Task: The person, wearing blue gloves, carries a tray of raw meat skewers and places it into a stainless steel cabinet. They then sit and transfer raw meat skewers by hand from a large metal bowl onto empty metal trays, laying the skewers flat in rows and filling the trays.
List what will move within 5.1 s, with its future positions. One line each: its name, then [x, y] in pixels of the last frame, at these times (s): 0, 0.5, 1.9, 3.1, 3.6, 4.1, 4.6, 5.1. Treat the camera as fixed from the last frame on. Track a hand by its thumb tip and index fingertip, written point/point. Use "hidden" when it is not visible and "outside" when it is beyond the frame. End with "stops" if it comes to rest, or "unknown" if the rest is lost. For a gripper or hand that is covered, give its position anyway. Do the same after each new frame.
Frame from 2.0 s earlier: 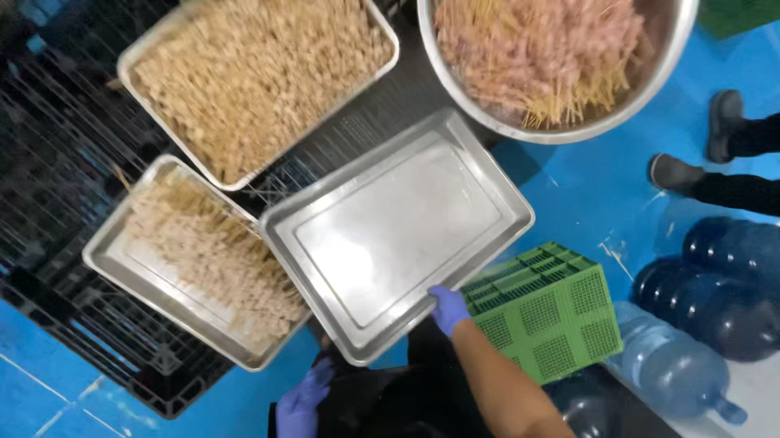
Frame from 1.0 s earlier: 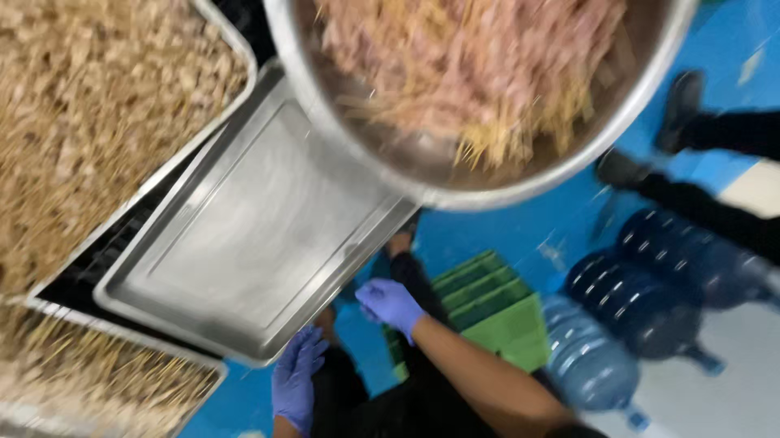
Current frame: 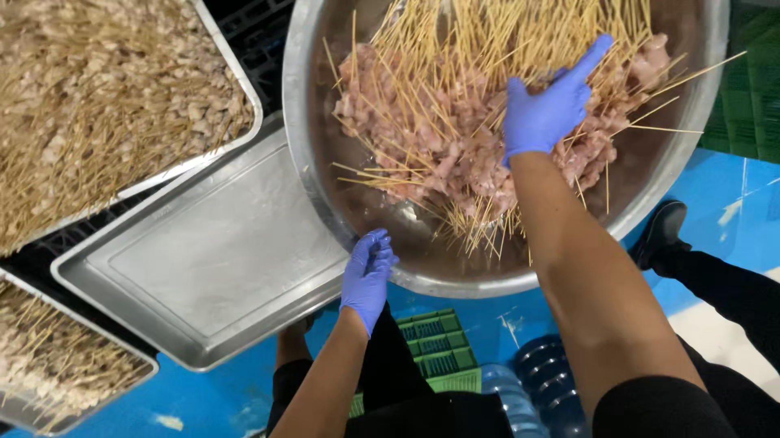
bunch of raw meat skewers: [548, 119] [538, 109] [254, 313] [232, 295] [254, 290] stops
left hand: [386, 253]/[383, 232] [387, 282]/[388, 263] [210, 368]/[226, 350] [199, 344]/[200, 337] [181, 348]/[167, 336] [186, 370]/[166, 354] [213, 356]/[210, 346] [183, 369]/[155, 359]
right hand: [512, 89]/[606, 49] [509, 80]/[521, 73] [197, 356]/[205, 348] [193, 323]/[185, 313] [221, 332]/[227, 326] [219, 351]/[218, 343] [219, 312]/[219, 310] [217, 328]/[210, 314]

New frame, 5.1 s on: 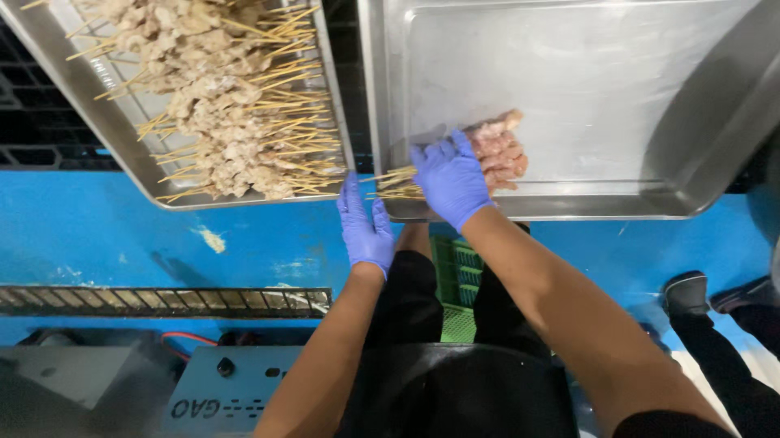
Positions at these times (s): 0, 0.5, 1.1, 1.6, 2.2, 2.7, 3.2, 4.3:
bunch of raw meat skewers: [478, 158] [458, 164] stops
left hand: [376, 202]/[351, 172] [379, 166]/[357, 142] [380, 162]/[362, 137] [379, 180]/[361, 153] [362, 202]/[357, 186] [371, 188]/[356, 167] [378, 172]/[352, 146] [414, 126]/[411, 118]
right hand: [422, 175]/[419, 154] [499, 126]/[496, 110] [509, 154]/[510, 145] [496, 168]/[502, 153] [501, 196]/[520, 167] [493, 185]/[502, 168] [511, 144]/[527, 121] [492, 152]/[522, 114]

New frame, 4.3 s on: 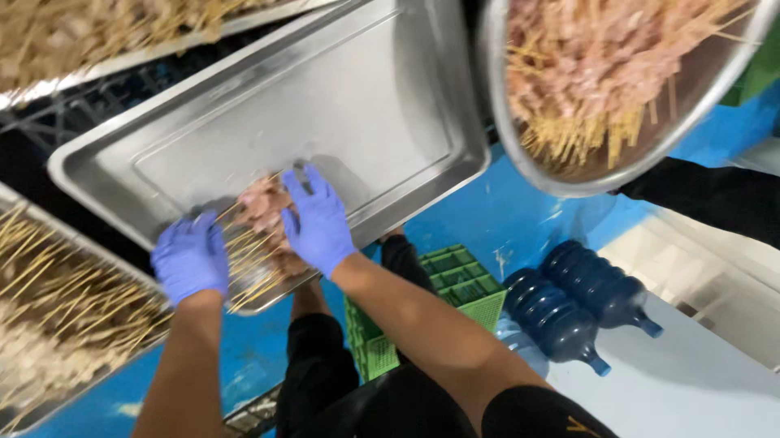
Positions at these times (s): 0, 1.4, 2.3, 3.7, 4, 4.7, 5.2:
bunch of raw meat skewers: hidden [669, 49] [755, 109] [218, 184] [221, 183] [210, 192] [210, 192]
left hand: [218, 221]/[213, 215] [356, 245]/[349, 239] [370, 291]/[369, 259] [173, 245]/[131, 226] [168, 251]/[128, 227] [191, 249]/[163, 226] [283, 273]/[232, 257]
right hand: [284, 212]/[287, 172] [654, 21]/[666, 31] [712, 94]/[711, 100] [268, 152]/[270, 119] [268, 169]/[259, 143] [496, 177]/[502, 157] [603, 118]/[624, 116]

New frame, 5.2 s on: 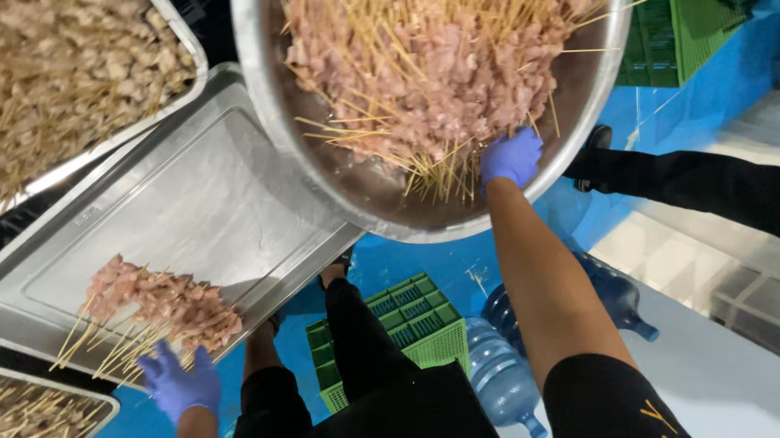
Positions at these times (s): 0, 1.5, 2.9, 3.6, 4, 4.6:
bunch of raw meat skewers: [512, 116] [518, 208] [141, 244] [156, 273] [181, 285] [139, 285]
single raw meat skewer: hidden hidden [44, 297] [43, 287] [78, 276] hidden
left hand: [205, 344]/[157, 337] [276, 343]/[271, 331] outside/[27, 336] [23, 353]/[27, 333] [39, 313]/[44, 303] [43, 346]/[55, 347]
right hand: [498, 141]/[522, 135] [526, 244]/[519, 261] [145, 301]/[166, 292] [150, 330]/[148, 339] [168, 346]/[166, 354] [119, 343]/[123, 350]

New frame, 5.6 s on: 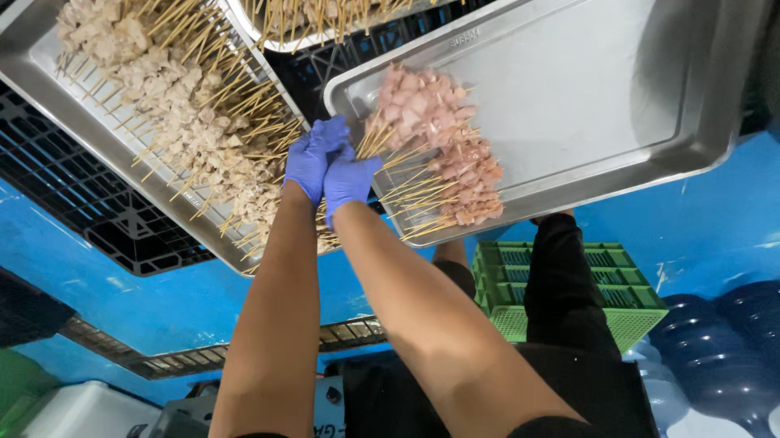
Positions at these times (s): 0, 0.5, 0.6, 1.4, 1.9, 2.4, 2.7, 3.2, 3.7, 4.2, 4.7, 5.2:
bunch of raw meat skewers: [412, 112] [410, 104] [412, 99] [420, 86] [420, 82] [412, 83] [415, 78] [410, 79] [429, 73] stops
left hand: [324, 109]/[346, 106] [338, 142]/[336, 126] [341, 140]/[340, 123] [337, 125]/[332, 105] [345, 115]/[333, 86] [336, 117]/[323, 89] [320, 102]/[313, 79] [316, 109]/[334, 91] [326, 139]/[311, 129] [504, 220]/[493, 205] [523, 230]/[514, 217] [548, 243]/[542, 226]
right hand: [349, 128]/[356, 137] [401, 162]/[398, 135] [383, 154]/[362, 120] [487, 57]/[497, 28] [468, 64]/[472, 36] [451, 67]/[465, 27] [452, 69]/[471, 32] [437, 72]/[464, 37] [504, 110]/[529, 60] outside outside outside

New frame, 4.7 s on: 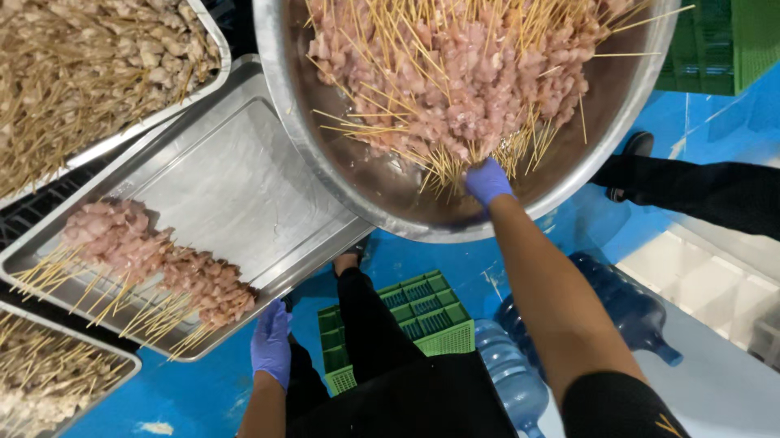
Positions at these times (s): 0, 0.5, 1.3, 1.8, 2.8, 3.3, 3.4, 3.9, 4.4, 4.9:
bunch of raw meat skewers: [485, 136] [513, 174] [194, 279] [160, 263] stops
left hand: [282, 310]/[280, 299] [303, 315]/[303, 299] [127, 332]/[160, 308] [90, 328]/[98, 307] [136, 324]/[111, 313] [273, 309]/[250, 296] [280, 305]/[259, 292] [299, 289]/[278, 278] [297, 292]/[280, 283] [300, 294]/[283, 285]
right hand: [466, 166]/[469, 172] [529, 217]/[522, 231] [173, 299]/[159, 309] [194, 279]/[190, 267] [379, 222]/[384, 209] [428, 176]/[483, 150] [432, 179]/[487, 151] [420, 83]/[428, 66] [423, 96]/[426, 86] [367, 132]/[376, 108]

